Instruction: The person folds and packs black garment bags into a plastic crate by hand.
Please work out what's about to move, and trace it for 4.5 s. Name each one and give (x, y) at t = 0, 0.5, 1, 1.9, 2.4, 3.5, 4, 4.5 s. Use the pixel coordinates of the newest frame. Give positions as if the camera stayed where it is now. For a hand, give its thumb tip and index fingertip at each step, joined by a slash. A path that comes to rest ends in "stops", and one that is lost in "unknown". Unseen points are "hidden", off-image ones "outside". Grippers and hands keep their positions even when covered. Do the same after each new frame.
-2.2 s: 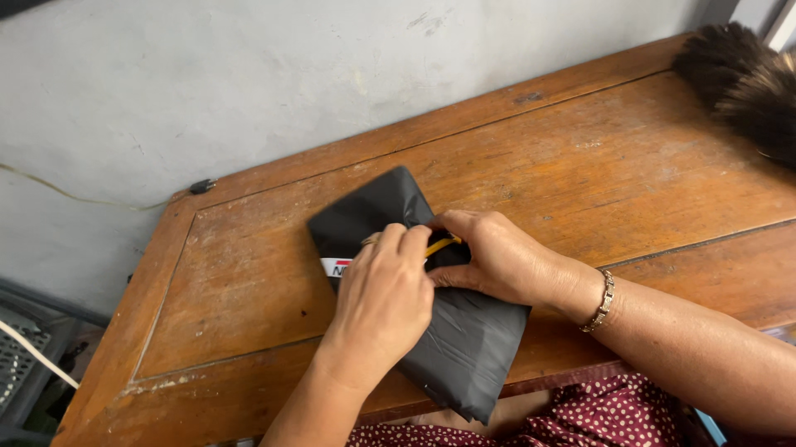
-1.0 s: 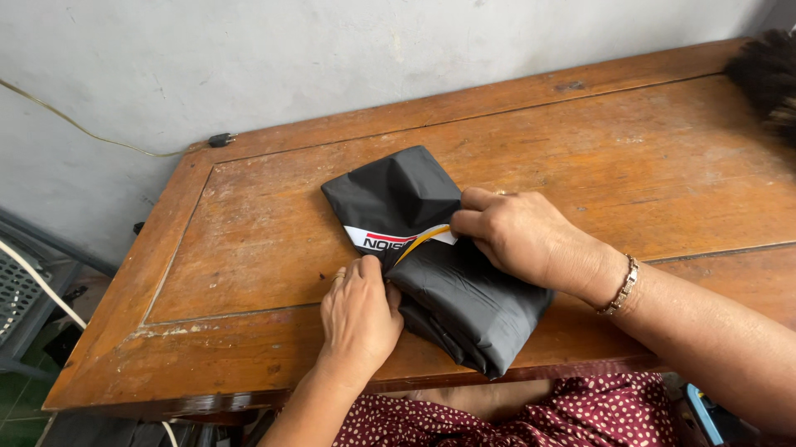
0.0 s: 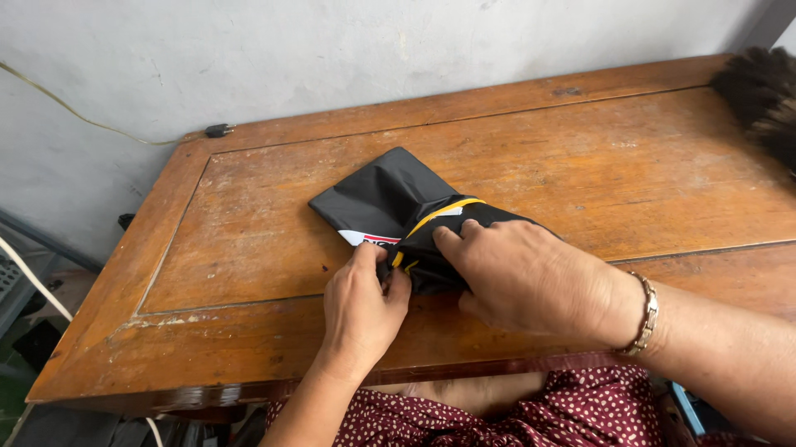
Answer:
black garment bag with yellow zipper: (420, 221) (417, 220) (425, 226) (430, 232) (428, 220) (460, 134) (448, 137) (477, 133)
left hand: (397, 280)/(388, 268) (407, 282)/(403, 268) (396, 288)/(396, 285) (428, 302)/(408, 307) (435, 280)/(421, 271) (452, 288)/(427, 245) (426, 288)/(390, 237) (462, 282)/(439, 257)
right hand: (473, 302)/(458, 263) (466, 272)/(463, 257) (464, 283)/(436, 260) (446, 298)/(441, 271) (451, 297)/(459, 289) (565, 250)/(527, 159) (534, 241)/(496, 208) (533, 244)/(505, 221)

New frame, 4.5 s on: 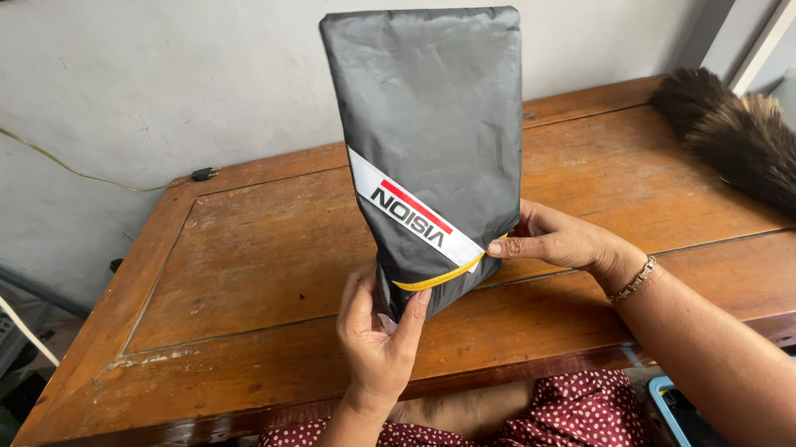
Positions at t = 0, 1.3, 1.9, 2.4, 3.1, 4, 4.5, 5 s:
black garment bag with yellow zipper: (429, 161) (461, 173) (441, 203) (431, 213) (442, 166) (395, 140) (418, 181) (414, 169)
left hand: (422, 297)/(400, 275) (421, 266)/(409, 244) (425, 254)/(384, 236) (411, 257)/(381, 266) (431, 293)/(398, 255) (426, 241)/(391, 192) (433, 193)/(408, 187) (414, 189)/(393, 202)
right hand: (494, 258)/(468, 238) (497, 253)/(494, 248) (489, 243)/(464, 214) (485, 240)/(461, 211) (498, 275)/(474, 249) (453, 195)/(458, 189) (447, 164)/(465, 188) (448, 175)/(468, 175)

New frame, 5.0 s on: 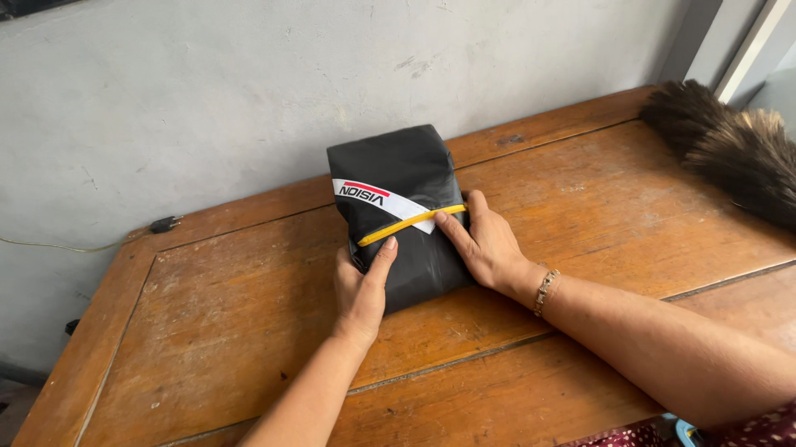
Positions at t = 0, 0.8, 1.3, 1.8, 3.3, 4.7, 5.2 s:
black garment bag with yellow zipper: (400, 214) (405, 228) (404, 222) (399, 224) (393, 227) (402, 230) (404, 225)
left hand: (403, 240)/(380, 251) (390, 260)/(367, 265) (398, 260)/(370, 253) (399, 262)/(372, 261) (398, 258)/(354, 251) (390, 258)/(358, 242) (384, 260)/(375, 243)
right hand: (439, 219)/(460, 213) (428, 235)/(462, 216) (459, 294)/(451, 200) (452, 285)/(456, 217) (445, 288)/(448, 226) (447, 268)/(466, 245) (434, 299)/(434, 223)

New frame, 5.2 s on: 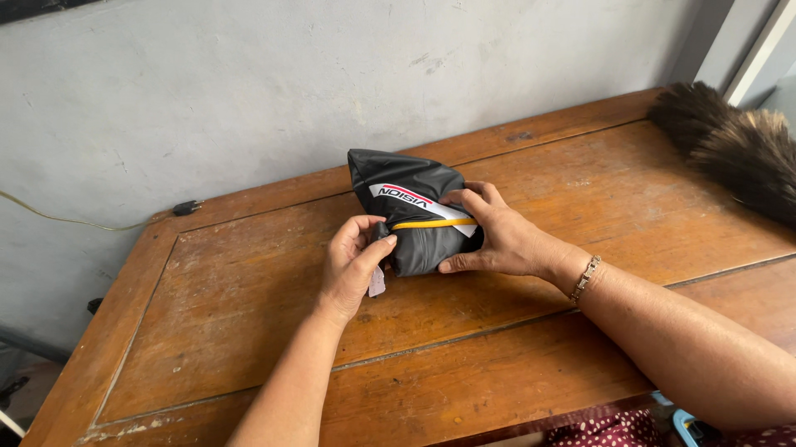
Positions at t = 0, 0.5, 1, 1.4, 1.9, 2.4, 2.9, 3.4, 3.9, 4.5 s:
black garment bag with yellow zipper: (414, 211) (404, 214) (410, 212) (398, 220) (395, 220) (404, 215) (417, 224) (372, 247) (377, 243) (376, 230)
left hand: (395, 244)/(387, 229) (390, 251)/(379, 248) (382, 247)/(378, 242) (418, 255)/(416, 258) (415, 261)/(412, 264) (433, 283)/(428, 291) (413, 288)/(408, 253) (439, 314)/(422, 243) (439, 300)/(427, 259) (437, 294)/(425, 237)
right hand: (440, 281)/(443, 210) (432, 281)/(435, 218) (436, 269)/(445, 211) (423, 299)/(419, 225) (441, 288)/(425, 233) (435, 290)/(445, 239) (467, 285)/(452, 191) (464, 285)/(444, 232) (443, 268)/(432, 257) (447, 254)/(453, 257)

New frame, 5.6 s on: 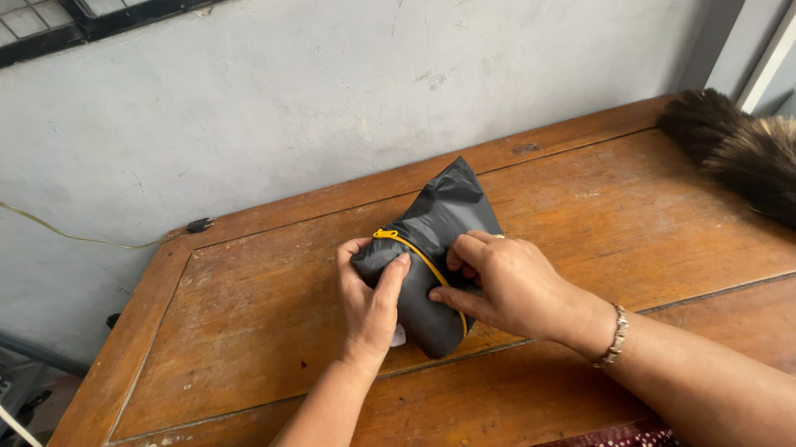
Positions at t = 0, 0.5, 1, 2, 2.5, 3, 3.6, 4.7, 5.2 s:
black garment bag with yellow zipper: (429, 255) (443, 250) (442, 247) (453, 252) (444, 248) (444, 246) (449, 251) (440, 266) (401, 255)
left hand: (397, 264)/(376, 254) (424, 274)/(396, 251) (431, 279)/(411, 261) (428, 282)/(416, 267) (413, 280)/(416, 271) (428, 279)/(425, 296) (434, 288)/(419, 324) (401, 341)/(376, 342) (446, 313)/(430, 255)
right hand: (436, 306)/(463, 281) (446, 274)/(448, 263) (459, 265)/(462, 261) (442, 340)/(430, 253) (454, 322)/(430, 259) (459, 320)/(434, 262) (461, 328)/(436, 262) (503, 346)/(450, 235) (465, 306)/(450, 225)

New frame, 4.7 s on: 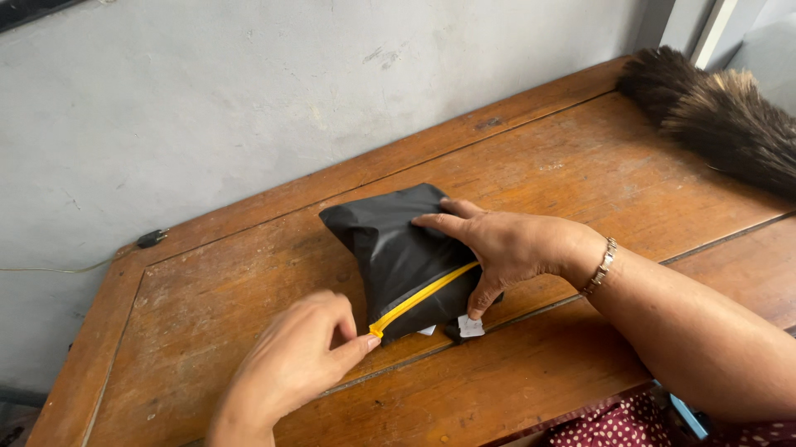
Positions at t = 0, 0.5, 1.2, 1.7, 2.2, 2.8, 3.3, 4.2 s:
black garment bag with yellow zipper: (408, 258) (366, 250) (359, 259) (358, 261) (356, 261) (378, 268) (380, 265) (388, 267)
left hand: (374, 342)/(347, 347) (419, 306)/(397, 247) (417, 320)/(389, 256) (421, 319)/(389, 261) (417, 311)/(384, 258) (366, 313)/(366, 272) (378, 324)/(381, 314) (355, 338)/(347, 323)
right hand: (481, 333)/(416, 224) (438, 297)/(416, 213) (437, 282)/(444, 285) (423, 280)/(438, 283) (422, 280)/(436, 276) (406, 317)/(395, 234) (424, 296)/(370, 279) (459, 279)/(399, 243)

